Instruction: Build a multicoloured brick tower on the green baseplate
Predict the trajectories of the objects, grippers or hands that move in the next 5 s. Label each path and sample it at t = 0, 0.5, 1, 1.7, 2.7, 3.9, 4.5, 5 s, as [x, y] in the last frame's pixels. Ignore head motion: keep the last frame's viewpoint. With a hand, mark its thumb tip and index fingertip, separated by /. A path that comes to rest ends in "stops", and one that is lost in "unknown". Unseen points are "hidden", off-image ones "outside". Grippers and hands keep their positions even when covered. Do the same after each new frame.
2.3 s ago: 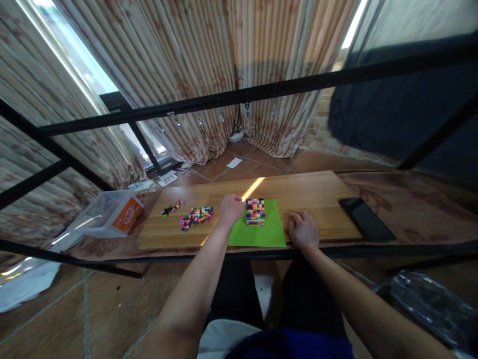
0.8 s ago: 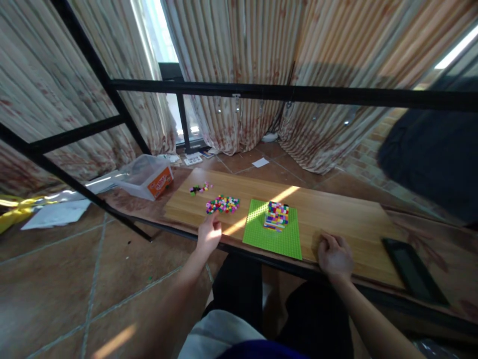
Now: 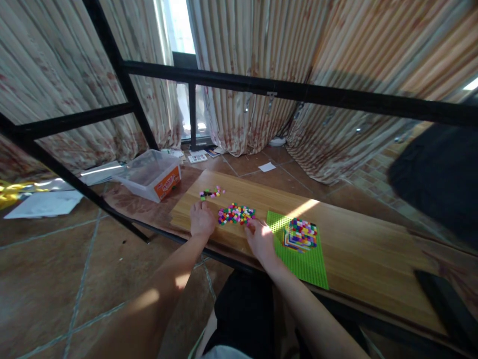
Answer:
small toy brick: hidden [249, 220] [321, 248] [320, 235] [316, 233] hidden hidden hidden
right hand: [249, 227]/[247, 224] [251, 224]/[246, 222] [324, 248]/[325, 245] [321, 233]/[320, 234] [317, 234]/[319, 236] [267, 251]/[263, 251] [248, 222]/[244, 223] [258, 246]/[253, 245]

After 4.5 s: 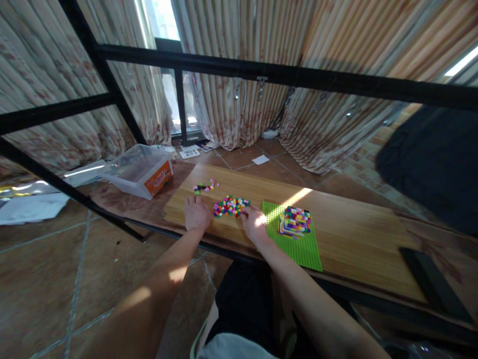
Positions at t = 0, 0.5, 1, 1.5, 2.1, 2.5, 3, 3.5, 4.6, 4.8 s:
small toy brick: hidden [253, 234] [315, 231] [309, 221] [311, 222] [310, 222] [310, 221] [311, 221] hidden hidden
right hand: [243, 214]/[239, 215] [254, 236]/[249, 235] [316, 231]/[316, 231] [310, 223]/[310, 223] [312, 224]/[311, 222] [311, 221]/[311, 222] [311, 222]/[312, 222] [316, 223]/[314, 226] [315, 216]/[311, 218] [274, 225]/[269, 223]

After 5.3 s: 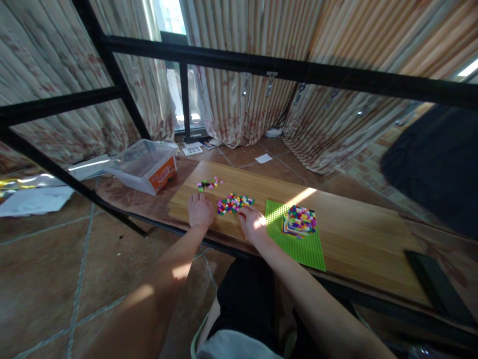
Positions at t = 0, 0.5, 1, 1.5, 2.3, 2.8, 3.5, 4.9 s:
small toy brick: hidden [246, 233] [318, 236] [318, 216] [315, 216] [316, 214] [315, 214] hidden
right hand: [240, 215]/[236, 214] [247, 235]/[243, 237] [320, 237]/[315, 235] [322, 218]/[315, 219] [313, 220]/[307, 218] [317, 215]/[315, 215] [308, 216]/[314, 215] [277, 219]/[271, 217]

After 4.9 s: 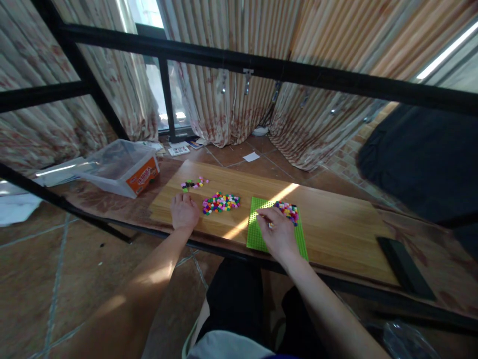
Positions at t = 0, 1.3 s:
right hand: [260, 216]/[255, 215] [284, 229]/[279, 228]

